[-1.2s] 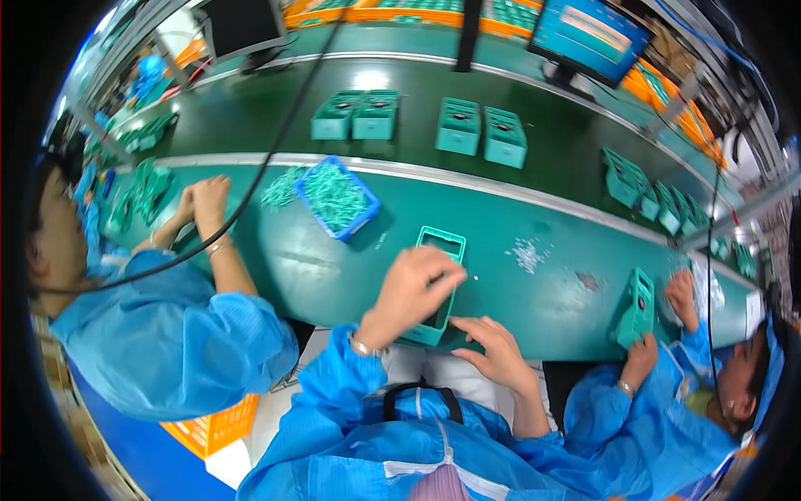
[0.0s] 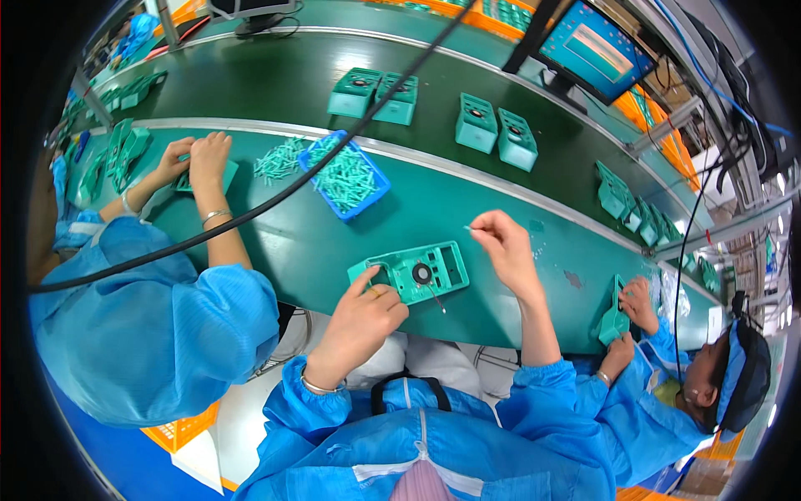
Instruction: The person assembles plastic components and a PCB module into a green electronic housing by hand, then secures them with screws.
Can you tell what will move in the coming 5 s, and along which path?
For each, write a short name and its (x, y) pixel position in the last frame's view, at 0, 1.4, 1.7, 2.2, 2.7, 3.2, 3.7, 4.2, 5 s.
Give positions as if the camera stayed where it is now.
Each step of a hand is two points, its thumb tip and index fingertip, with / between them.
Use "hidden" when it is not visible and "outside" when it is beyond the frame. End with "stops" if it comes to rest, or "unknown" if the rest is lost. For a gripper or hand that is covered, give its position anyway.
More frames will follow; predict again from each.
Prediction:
green plastic housing with speaker: (409, 274) (443, 291) (435, 284) (444, 293) (452, 297) stops
small white plastic piece: (468, 228) (482, 288) (473, 292) (476, 302) (475, 283) (470, 286) (469, 283) (469, 278) (470, 270)
left hand: (391, 320)/(396, 318) (447, 268)/(449, 253) (461, 308)/(464, 293) (447, 282)/(460, 262) (454, 286)/(460, 270) (457, 289)/(456, 281) (454, 288)/(453, 280) (456, 283)/(460, 269) (461, 276)/(465, 269)
right hand: (471, 235)/(471, 229) (483, 293)/(482, 283) (480, 296)/(483, 287) (477, 309)/(480, 302) (480, 289)/(480, 282) (475, 295)/(477, 287) (475, 288)/(478, 285) (477, 284)/(478, 280) (476, 275)/(481, 276)

